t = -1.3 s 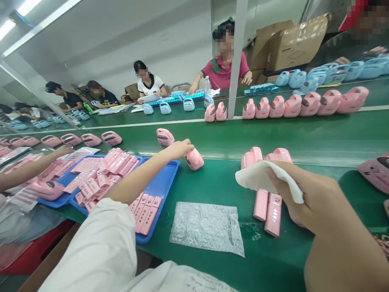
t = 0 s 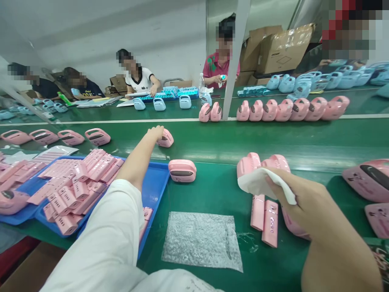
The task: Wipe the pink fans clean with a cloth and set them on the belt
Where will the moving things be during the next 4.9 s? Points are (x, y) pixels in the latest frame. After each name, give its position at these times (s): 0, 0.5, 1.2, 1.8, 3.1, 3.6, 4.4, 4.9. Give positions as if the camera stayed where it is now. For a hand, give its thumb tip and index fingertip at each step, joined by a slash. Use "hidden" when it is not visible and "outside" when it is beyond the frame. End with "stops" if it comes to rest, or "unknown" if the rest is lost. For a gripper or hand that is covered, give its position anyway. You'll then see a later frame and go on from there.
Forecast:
white wiping cloth: (264, 183) (288, 184) (307, 179) (316, 185) (323, 183) (331, 186) (338, 190) (323, 185)
pink fan with handle: (165, 138) (212, 150) (213, 171) (212, 165) stops
pink fan with handle: (248, 165) (248, 165) (248, 165) (253, 173) (268, 153) stops
pink fan with handle: (275, 164) (275, 164) (275, 164) (275, 164) (275, 164) (275, 164) (249, 148) (194, 133)
pink stick-shaped device: (258, 212) (258, 212) (258, 212) (258, 212) (254, 210) (220, 138) (228, 147) (237, 156)
left hand: (168, 136)/(166, 129) (199, 142)/(200, 138) (215, 162)/(214, 160) (250, 160)/(255, 164) (241, 195)/(246, 197) (222, 142)/(216, 141) (243, 131)/(232, 134) (197, 125)/(188, 129)
right hand: (272, 182)/(257, 179) (300, 181)/(284, 175) (322, 174)/(304, 166) (329, 169)/(315, 161) (333, 167)/(315, 159) (344, 169)/(324, 162) (350, 170)/(329, 160) (331, 167)/(313, 159)

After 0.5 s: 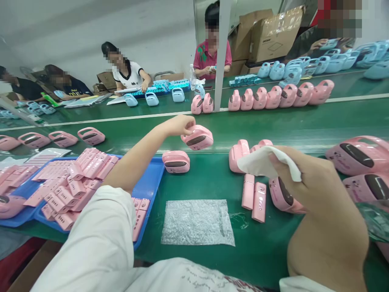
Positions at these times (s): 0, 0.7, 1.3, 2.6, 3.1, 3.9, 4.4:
white wiping cloth: (266, 162) (283, 157) (295, 163) (300, 160) (307, 163) (312, 165) (300, 163)
pink fan with handle: (198, 137) (204, 159) (204, 155) stops
pink fan with handle: (238, 156) (238, 156) (242, 158) (254, 138) stops
pink fan with handle: (261, 147) (261, 147) (261, 147) (261, 147) (261, 147) (235, 134) (183, 124)
pink stick-shaped device: (248, 191) (248, 191) (248, 191) (243, 192) (210, 129) (217, 136) (224, 143)
left hand: (189, 133)/(190, 130) (206, 151)/(205, 150) (238, 147)/(243, 150) (232, 181)/(236, 181) (212, 132)/(207, 132) (230, 120)/(221, 123) (187, 117)/(178, 122)
right hand: (275, 157)/(263, 155) (294, 149)/(281, 145) (305, 147)/(295, 141) (307, 145)/(294, 139) (317, 146)/(302, 141) (320, 145)/(305, 139) (306, 145)/(292, 140)

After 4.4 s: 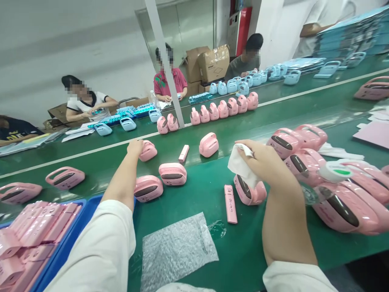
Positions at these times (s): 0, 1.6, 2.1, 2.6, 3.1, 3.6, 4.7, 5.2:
white wiping cloth: (243, 163) hidden hidden (200, 181) (146, 233) (182, 177) (171, 197) hidden
pink fan with handle: (146, 151) (139, 166) stops
pink stick-shaped device: hidden hidden (103, 274) (103, 256) (139, 214) (138, 235) (159, 222) hidden
left hand: (152, 141)/(145, 148) (138, 165)/(139, 165) (114, 280)/(114, 271) (121, 247)/(119, 241) (118, 220)/(165, 205) (150, 221)/(164, 221) (166, 206)/(179, 212) (180, 228)/(183, 217)

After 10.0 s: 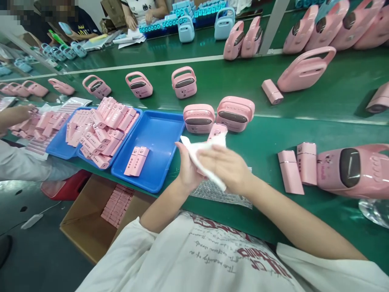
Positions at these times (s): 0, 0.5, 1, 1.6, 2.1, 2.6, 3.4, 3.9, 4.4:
white wiping cloth: (202, 158) (213, 137) (262, 75) (204, 78) (218, 91) (245, 118) (219, 167) (236, 169) (274, 163)
pink fan with handle: (184, 84) (184, 84) (184, 84) (188, 86) (196, 102) (211, 131) (223, 133) stops
pink stick-shaped device: (216, 135) (186, 130) (128, 122) (141, 123) (146, 124) (120, 136) hidden hidden (177, 154)
left hand: (174, 139)/(213, 152) (207, 141)/(213, 144) (175, 133)/(200, 133) (180, 138)/(191, 133) (174, 158)/(184, 136) (178, 176)/(185, 139) (166, 157)/(202, 132) (171, 148)/(212, 147) (171, 139)/(219, 142)
right hand: (212, 170)/(198, 159) (215, 160)/(204, 146) (260, 60)/(254, 67) (186, 74)/(201, 70) unknown

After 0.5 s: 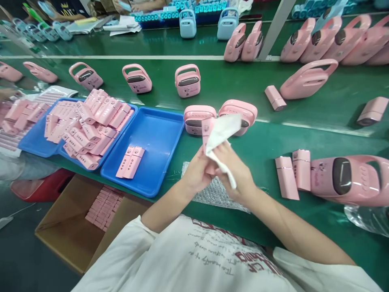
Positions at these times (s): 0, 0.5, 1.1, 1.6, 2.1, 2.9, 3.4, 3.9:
white wiping cloth: (221, 142) (273, 81) (206, 78) (222, 93) (254, 124) (230, 177) (250, 180) (286, 173)
pink fan with handle: (188, 81) (188, 81) (189, 85) (199, 103) (217, 135) (228, 137) stops
pink stick-shaped device: (208, 140) (135, 127) (144, 124) (149, 126) (124, 143) hidden hidden hidden
left hand: (213, 146)/(217, 148) (179, 135)/(205, 136) (184, 142)/(195, 136) (178, 164)/(188, 139) (185, 185)/(190, 143) (176, 166)/(210, 137) (182, 156)/(222, 155) (179, 145)/(229, 149)
right hand: (223, 168)/(211, 151) (272, 65)/(265, 72) (188, 72)/(203, 69) unknown

